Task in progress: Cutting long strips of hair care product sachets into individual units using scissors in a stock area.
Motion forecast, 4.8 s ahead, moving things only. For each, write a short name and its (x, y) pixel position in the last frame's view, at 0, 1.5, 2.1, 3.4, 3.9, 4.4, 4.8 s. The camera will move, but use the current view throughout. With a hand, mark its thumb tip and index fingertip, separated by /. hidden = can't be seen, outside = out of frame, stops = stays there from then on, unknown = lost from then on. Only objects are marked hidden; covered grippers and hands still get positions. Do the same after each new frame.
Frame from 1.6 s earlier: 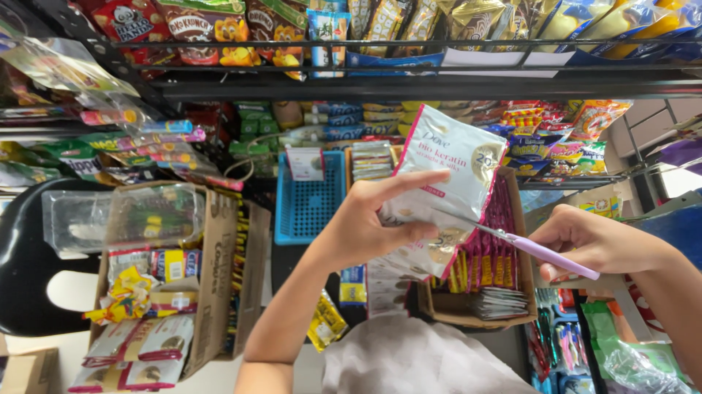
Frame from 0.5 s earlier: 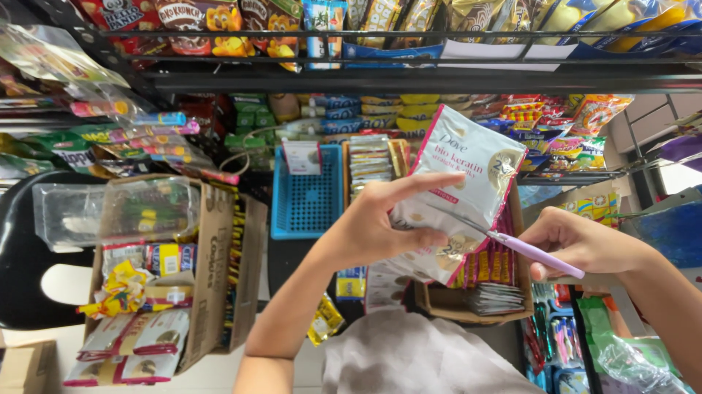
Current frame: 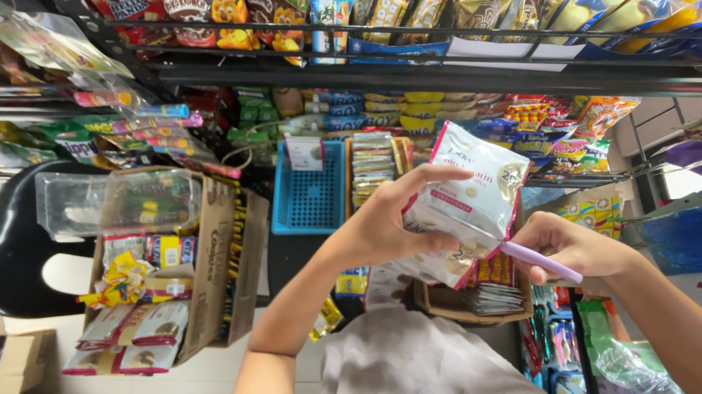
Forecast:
purple-handled scissors: (507, 247) (535, 260) (546, 271) (329, 179) (297, 156) (302, 158) (336, 156)
strip of white Dove sachets: (452, 222) (460, 249) (464, 255) (353, 279) (342, 271) (344, 266) (348, 265)
single white Dove sachet: hidden hidden hidden (326, 184) (294, 159) (297, 156) (311, 160)
left hand: (455, 252)/(469, 174) (470, 260)/(487, 212) (475, 269)/(495, 221) (331, 278)/(327, 272) (310, 288)/(308, 284) (314, 275)/(310, 273) (317, 262)/(318, 267)
right hand: (535, 278)/(546, 278) (529, 274)/(495, 227) (518, 282)/(488, 245) (349, 176)/(345, 171) (303, 160)/(301, 152) (315, 159)/(309, 150) (329, 176)/(329, 171)

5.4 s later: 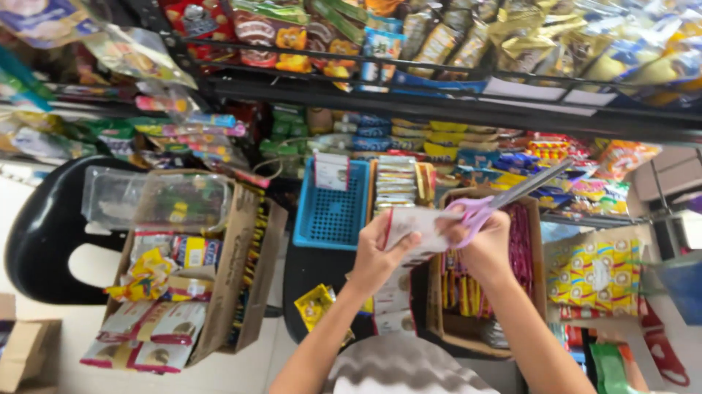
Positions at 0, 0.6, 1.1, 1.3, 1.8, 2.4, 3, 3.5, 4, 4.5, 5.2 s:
purple-handled scissors: (485, 208) (574, 232) (564, 301) (552, 290) (554, 292) (549, 286) (544, 285) (537, 284) (534, 282) (532, 288) (538, 288)
strip of white Dove sachets: (406, 246) (449, 231) (462, 235) (465, 245) (469, 248) (469, 247) (471, 252) (474, 253) (480, 259) (484, 266) (481, 289)
left hand: (420, 240)/(413, 220) (441, 234)/(447, 209) (464, 257)/(465, 208) (469, 268)/(475, 220) (472, 272)/(481, 221) (472, 271)/(484, 218) (477, 277)/(490, 223) (478, 278)/(490, 224) (487, 283)/(496, 218) (491, 293)/(503, 230) (498, 289)/(510, 237)
right hand: (447, 233)/(449, 222) (534, 261)/(533, 249) (596, 359)/(573, 325) (585, 352)/(587, 321) (582, 346)/(581, 326) (575, 335)/(581, 322) (571, 334)/(559, 315) (564, 333)/(558, 314) (561, 330)/(559, 318) (563, 332)/(551, 317) (563, 330)/(536, 297)

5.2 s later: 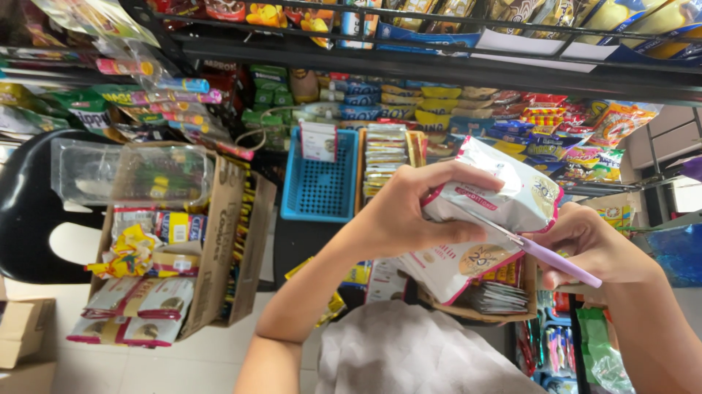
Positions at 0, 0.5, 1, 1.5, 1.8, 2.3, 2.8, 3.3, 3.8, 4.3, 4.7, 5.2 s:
purple-handled scissors: (524, 243) (519, 244) (511, 242) (556, 235) (515, 151) (352, 158) (326, 131) (334, 127) (334, 126) (332, 121) (398, 189) (528, 195)
strip of white Dove sachets: (463, 243) (462, 255) (458, 263) (420, 240) (420, 255) (373, 263) (374, 250) (382, 244) (382, 247) (385, 253) (386, 258) (432, 228)
single white Dove sachet: hidden hidden hidden (447, 183) (443, 201) (345, 163) (321, 132) (326, 139) (326, 136) (326, 155) stops
left hand: (481, 242)/(496, 187) (487, 247)/(505, 195) (485, 251)/(499, 203) (417, 212)/(439, 192) (416, 246)/(438, 235) (356, 254)/(342, 235) (353, 257)/(352, 255) (359, 260)/(356, 257) (360, 262)/(359, 258) (361, 264)/(358, 260) (361, 234)/(361, 228) (462, 217)/(442, 167)
right hand: (547, 284)/(522, 252) (538, 273)/(513, 225) (533, 272)/(518, 214) (592, 290)/(529, 236) (476, 202)/(472, 174) (369, 160)/(367, 150) (334, 141)/(339, 138) (336, 142)/(340, 137) (338, 138)/(341, 132) (337, 136)/(340, 127) (398, 208)/(384, 201) (485, 208)/(489, 205)

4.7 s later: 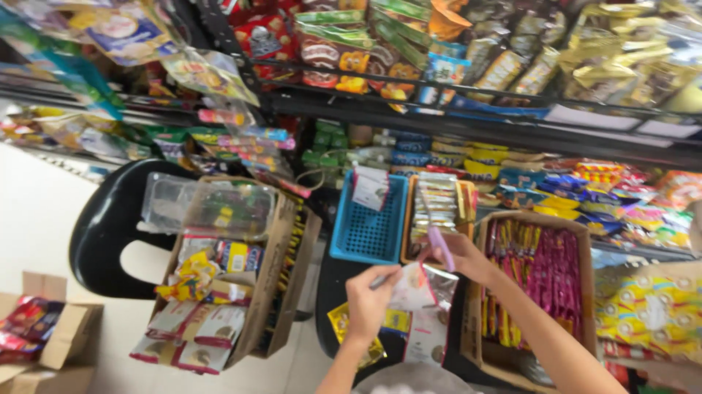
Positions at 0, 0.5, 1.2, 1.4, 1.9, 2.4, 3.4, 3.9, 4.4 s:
purple-handled scissors: (434, 234) (568, 255) (653, 242) (641, 286) (641, 354) (633, 347) (618, 337) (606, 338) (596, 338)
strip of white Dove sachets: (420, 301) (471, 277) (503, 274) (516, 265) (544, 286) (553, 297) (560, 299) (562, 307) (558, 307)
left hand: (399, 275)/(398, 269) (501, 271)/(483, 221) (503, 260)/(508, 226) (524, 265)/(523, 207) (547, 313)/(560, 224) (548, 327)/(572, 242) (549, 328)/(578, 257) (552, 340)/(581, 265) (550, 342)/(578, 262)
right hand: (434, 253)/(420, 244) (523, 263)/(528, 261) (584, 261)/(587, 251) (621, 339)/(608, 314) outside/(656, 392) outside/(654, 382) outside/(655, 385) outside/(638, 385) outside/(633, 384)

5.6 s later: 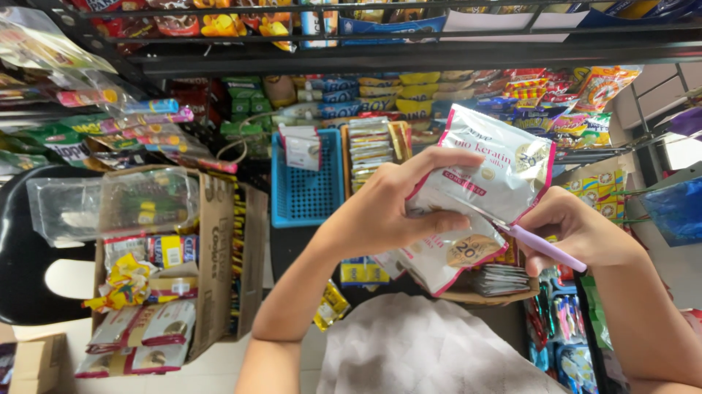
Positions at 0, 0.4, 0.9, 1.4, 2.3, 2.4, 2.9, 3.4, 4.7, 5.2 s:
purple-handled scissors: (516, 231) (514, 229) (511, 233) (506, 233) (557, 144) (532, 138) (450, 152) (311, 152) (286, 146) (298, 133)
strip of white Dove sachets: (458, 224) (459, 229) (462, 247) (461, 260) (427, 234) (433, 246) (392, 241) (356, 239) (347, 239) (348, 240)
single white Dove sachet: hidden hidden hidden hidden (445, 178) (453, 195) (412, 187) (318, 153) (295, 145) (291, 142)
left hand: (464, 228)/(478, 159) (466, 227)/(479, 159) (476, 242)/(494, 178) (477, 248)/(500, 190) (429, 206)/(435, 182) (434, 227)/(447, 203) (392, 220)/(400, 186) (318, 236)/(318, 231) (305, 244)/(307, 242) (312, 243)/(310, 241)
right hand: (528, 273)/(541, 260) (527, 268)/(543, 252) (536, 268)/(504, 199) (525, 260)/(504, 211) (535, 184)/(505, 163) (498, 180)/(494, 172) (436, 175)/(435, 159) (328, 145)/(324, 139) (307, 150)/(300, 133) (308, 144)/(308, 126)

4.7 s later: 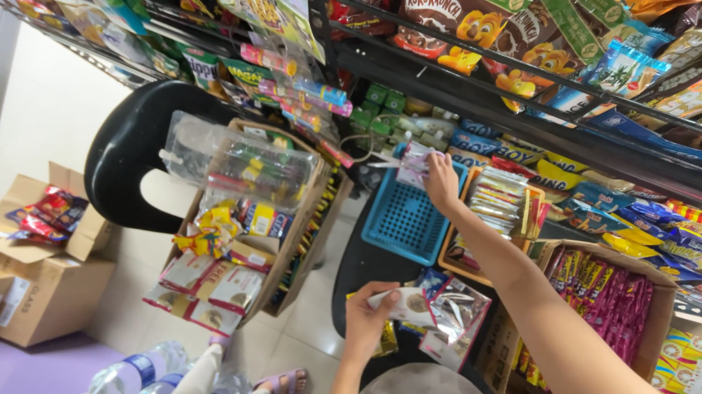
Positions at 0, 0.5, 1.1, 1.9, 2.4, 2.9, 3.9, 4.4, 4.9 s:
purple-handled scissors: (406, 164) (429, 162) (557, 292) outside outside outside outside outside outside
strip of white Dove sachets: (442, 313) (443, 313) (484, 319) outside outside outside outside outside outside
single white Dove sachet: (415, 166) (417, 167) (432, 174) stops
left hand: (397, 293)/(397, 289) (404, 295)/(400, 290) (494, 288)/(488, 282) (638, 388)/(663, 345) outside outside outside outside outside
right hand: (424, 177)/(428, 159) (432, 177)/(443, 162) (499, 307)/(516, 286) outside outside outside outside outside outside

